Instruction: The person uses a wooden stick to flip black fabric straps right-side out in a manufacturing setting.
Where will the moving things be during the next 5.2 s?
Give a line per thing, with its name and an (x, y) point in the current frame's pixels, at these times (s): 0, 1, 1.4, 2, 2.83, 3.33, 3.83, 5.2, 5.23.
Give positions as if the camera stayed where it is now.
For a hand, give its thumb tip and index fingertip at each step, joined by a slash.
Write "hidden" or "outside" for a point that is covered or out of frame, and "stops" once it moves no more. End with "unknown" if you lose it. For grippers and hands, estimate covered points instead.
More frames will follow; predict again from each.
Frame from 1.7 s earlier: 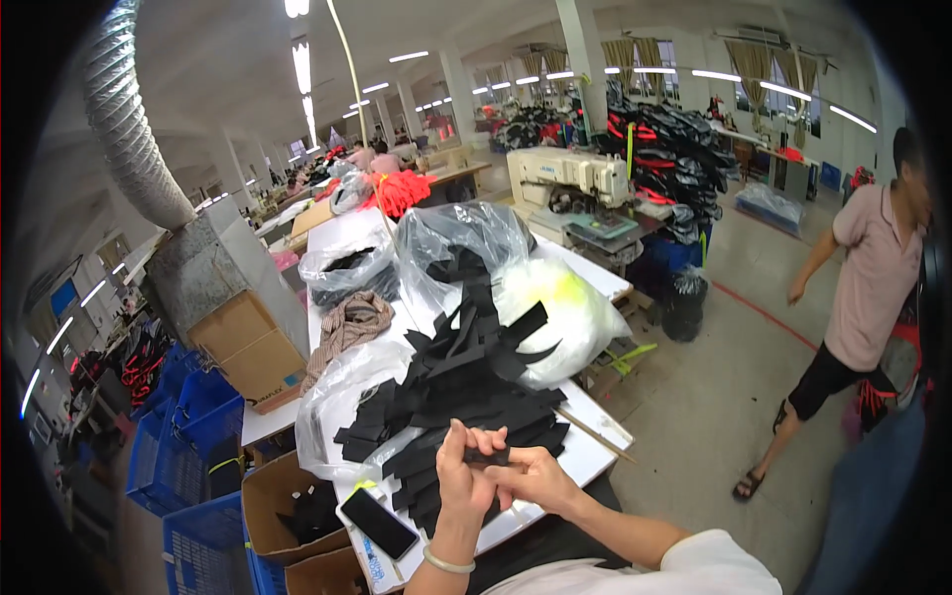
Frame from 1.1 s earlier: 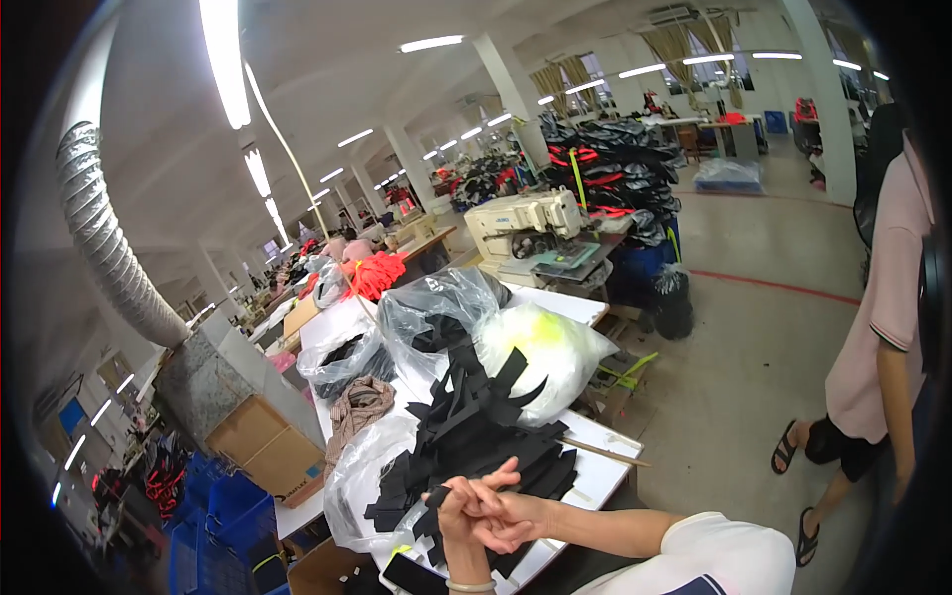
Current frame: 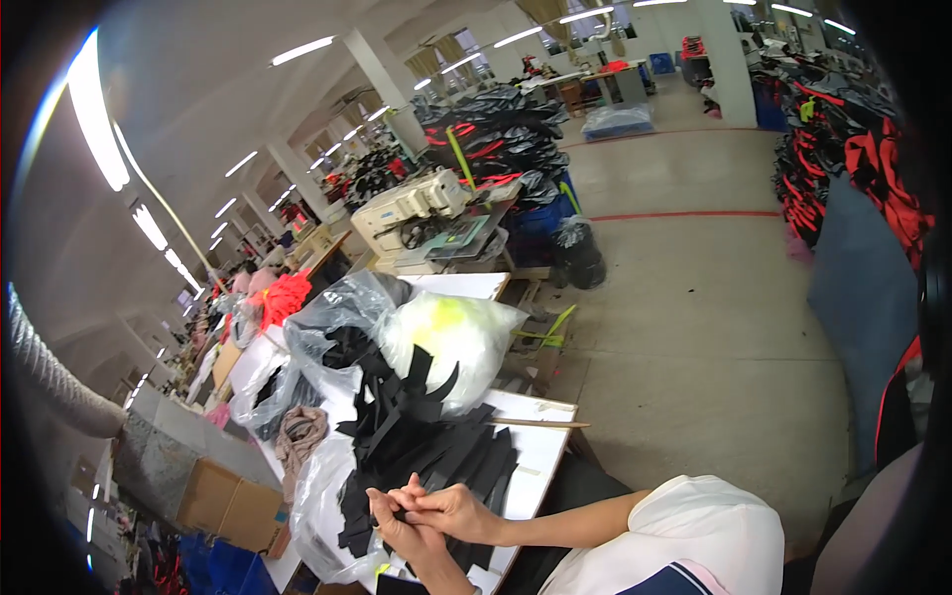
short black fabric sleeve: (402, 513) (409, 508) (368, 521) (373, 523) (395, 529) (400, 536) (394, 537) (399, 547) (407, 539)
left hand: (367, 493)/(396, 508) (373, 489)/(391, 511) (338, 503)/(356, 498) (338, 514)/(348, 497) (357, 524)/(365, 508) (367, 517)/(375, 509) (358, 530)/(380, 532) (367, 530)/(386, 542) (374, 523)/(394, 535)
right hand: (413, 516)/(412, 510) (436, 515)/(413, 512) (414, 532)/(382, 517) (431, 528)/(393, 516) (415, 516)/(406, 505) (443, 537)/(418, 532) (431, 543)/(419, 539) (546, 426)/(540, 417) (552, 423)/(545, 413)

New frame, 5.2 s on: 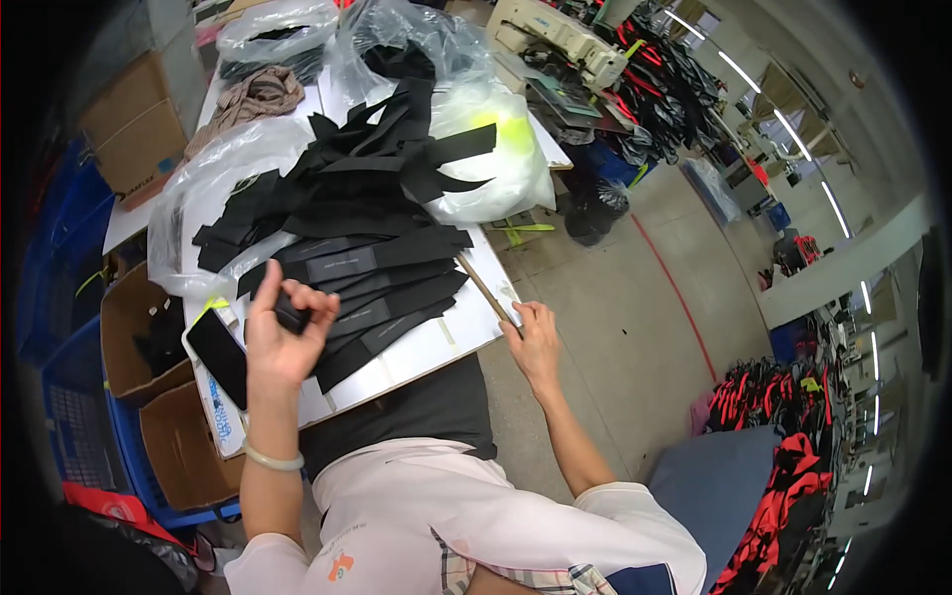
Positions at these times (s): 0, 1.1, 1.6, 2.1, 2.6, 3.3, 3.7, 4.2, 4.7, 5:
wooden stick: (489, 295) (325, 300) (255, 255) (261, 250) (303, 279) (354, 290) (504, 299) (487, 299) stops
short black fabric sleeve: (290, 312) (225, 227) (181, 191) (184, 216) (189, 247) (265, 248) (314, 280) (406, 324) (353, 316) (362, 308)
left hand: (268, 261)/(280, 296) (256, 203)/(266, 261) (199, 166)/(218, 218) (234, 200)/(235, 250) (229, 235)/(254, 257) (231, 230)/(295, 219) (321, 287)/(346, 272) (402, 351)/(431, 343) (311, 322)/(325, 278) (323, 321)/(323, 284)
right hand: (508, 319)/(512, 305) (409, 362)/(405, 360) (332, 322)/(332, 338) (336, 306)/(335, 321) (386, 347)/(382, 368) (454, 355)/(445, 365) (542, 341)/(541, 331) (426, 306)/(416, 291) (405, 318)/(390, 301) (400, 313)/(407, 313)

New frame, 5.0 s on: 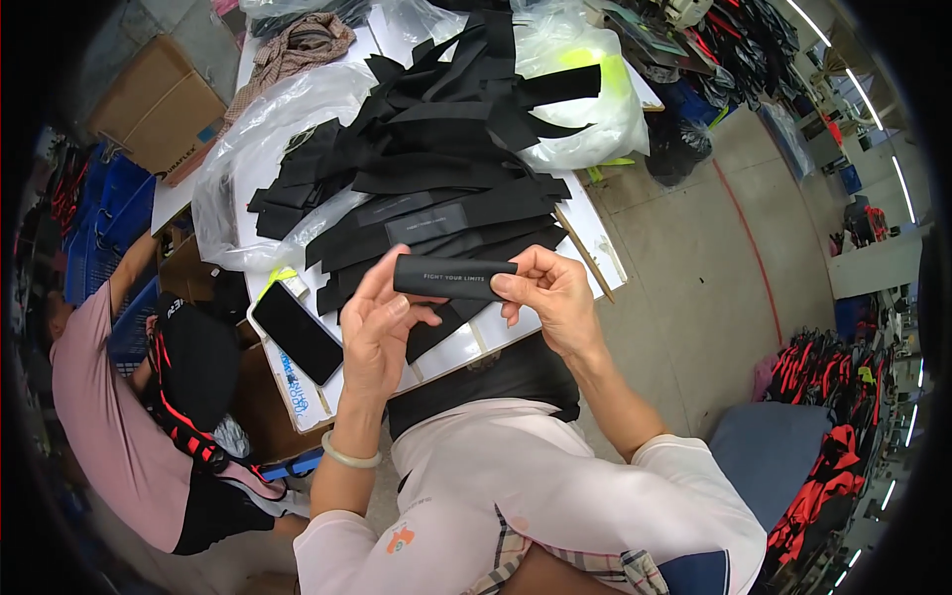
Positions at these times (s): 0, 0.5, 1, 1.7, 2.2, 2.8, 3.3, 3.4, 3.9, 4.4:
short black fabric sleeve: (454, 278) (432, 278) (379, 287) (342, 309) (306, 195) (419, 293) (396, 268) (390, 263) (390, 269) (343, 274)
long black webbing strap: hidden hidden (415, 155) (392, 141) (277, 35) (471, 277) (458, 322) (456, 320) (448, 305) (432, 324)
left hand: (409, 297)/(405, 251) (390, 268)/(409, 258) (365, 263)/(398, 256) (351, 280)/(370, 267) (308, 167)/(318, 149) (478, 307)/(469, 301) (438, 265)/(436, 249) (410, 244)/(408, 231) (392, 231)/(395, 238) (359, 235)/(360, 235)
right hand: (499, 284)/(506, 282) (471, 286)/(482, 292) (390, 193)/(397, 185) (337, 169)/(334, 158) (302, 44)/(300, 21) (482, 322)/(480, 284) (491, 287)/(489, 273) (499, 284)/(500, 268) (479, 294)/(490, 291) (430, 302)/(435, 298)

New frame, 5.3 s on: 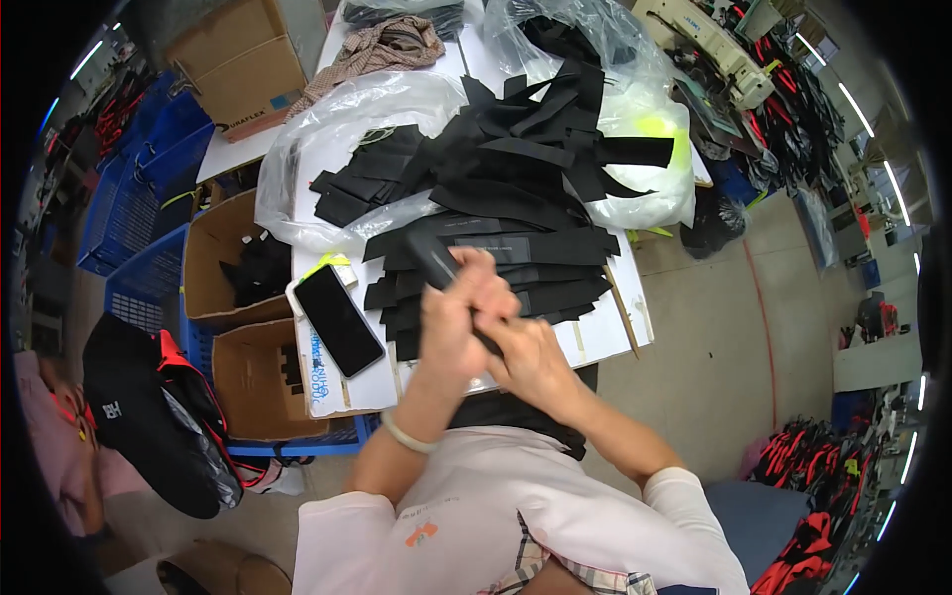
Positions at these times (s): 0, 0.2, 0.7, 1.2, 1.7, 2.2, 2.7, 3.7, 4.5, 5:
short black fabric sleeve: (443, 272) (423, 273) (433, 265) (515, 319) (524, 286) (491, 261) (486, 250) stops
long black webbing strap: (485, 339) (462, 326) (437, 279) (542, 274) (534, 279) (493, 258) (486, 252) stops
short black fabric sleeve: hidden hidden hidden hidden hidden (330, 205) (330, 205) (320, 199) (474, 273) (498, 275)
left hand: (461, 251)/(457, 256) (445, 239)/(455, 253) (482, 253)/(479, 285) (545, 318)/(545, 325) (534, 309)/(549, 322) (524, 291)/(528, 290) (342, 212)/(326, 218) (316, 196)/(320, 199) (461, 265)/(466, 267) (490, 278)/(493, 278)
right hand: (479, 355)/(479, 329) (469, 343)/(474, 317) (516, 349)/(517, 309) (558, 205)/(590, 231) (521, 225)/(555, 242) (497, 254)/(490, 249) (480, 264)/(472, 252) (474, 303)/(471, 279) (510, 326)/(515, 270) (540, 291)/(543, 272)

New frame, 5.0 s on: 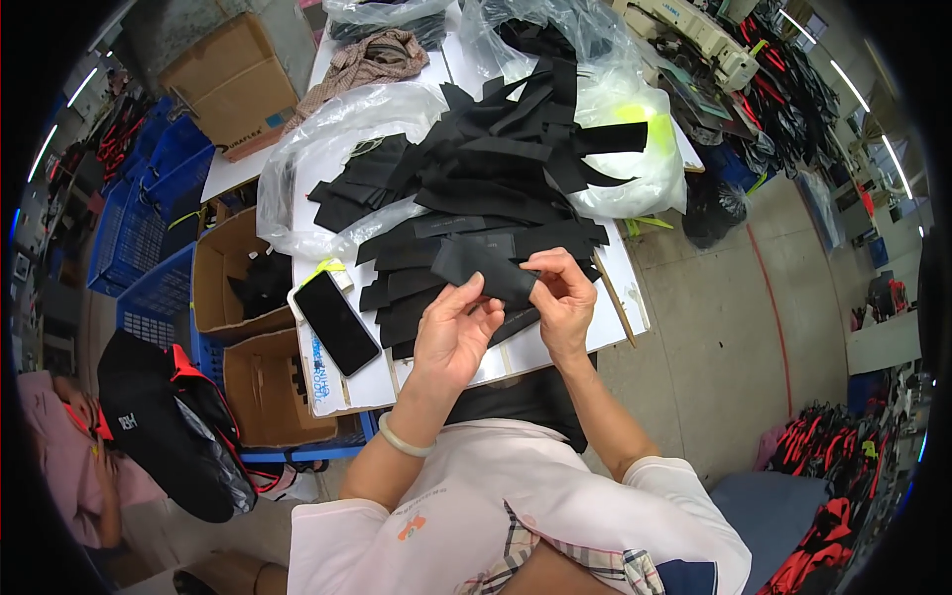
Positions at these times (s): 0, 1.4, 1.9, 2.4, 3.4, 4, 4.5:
short black fabric sleeve: (483, 271) (517, 260) (502, 266) (423, 327) (433, 324) (450, 348) (380, 263)
left hand: (476, 275)/(480, 274) (516, 278)/(510, 240) (496, 272)/(491, 269) (403, 321)/(404, 318) (426, 330)/(425, 314) (439, 341)/(453, 340) (399, 302)/(393, 296)
right hand: (527, 285)/(527, 266) (535, 263)/(536, 246) (517, 264)/(517, 252) (438, 321)/(435, 332) (441, 320)/(442, 319) (443, 339)/(461, 340) (425, 295)/(420, 287)

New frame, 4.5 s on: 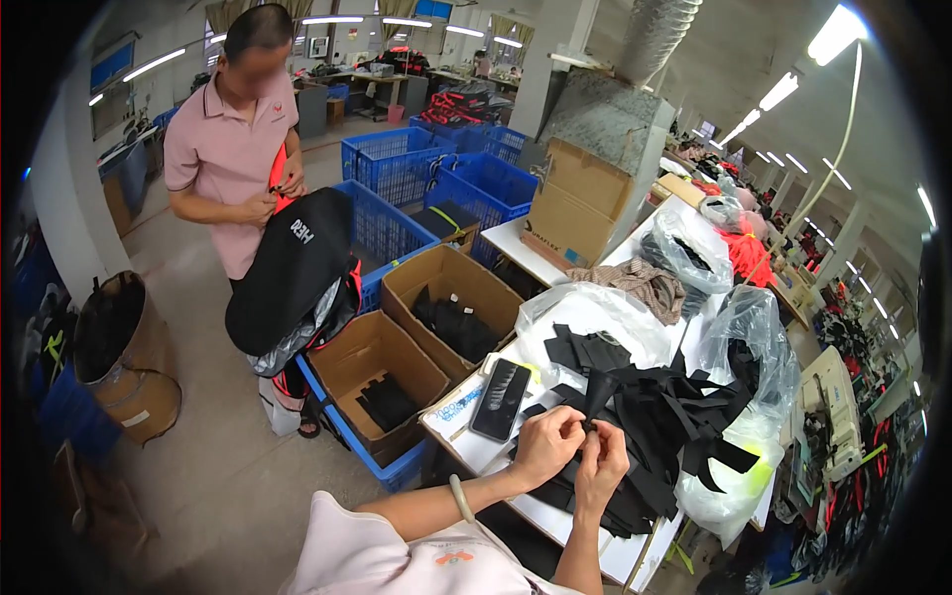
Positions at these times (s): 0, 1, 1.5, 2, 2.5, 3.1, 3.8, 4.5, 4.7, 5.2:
short black fabric sleeve: (597, 399) (542, 431) (568, 416) (560, 432) (576, 432) (581, 442) (561, 452) (564, 457) (556, 459) (563, 477)
left hand: (578, 425)/(578, 419) (543, 451)/(545, 453) (561, 432)/(560, 431) (555, 433)/(557, 437) (572, 428)/(559, 432) (576, 440)/(577, 450) (560, 459)/(552, 467) (560, 447)/(548, 453) (561, 443)/(551, 453) (569, 460)/(558, 466)
right hand: (592, 436)/(596, 429) (563, 449)/(564, 438) (581, 433)/(586, 421) (570, 439)/(582, 426) (585, 439)/(597, 439) (597, 452)/(600, 449) (564, 472)/(577, 457) (574, 468)/(577, 454) (568, 471)/(575, 459) (572, 480)/(582, 459)

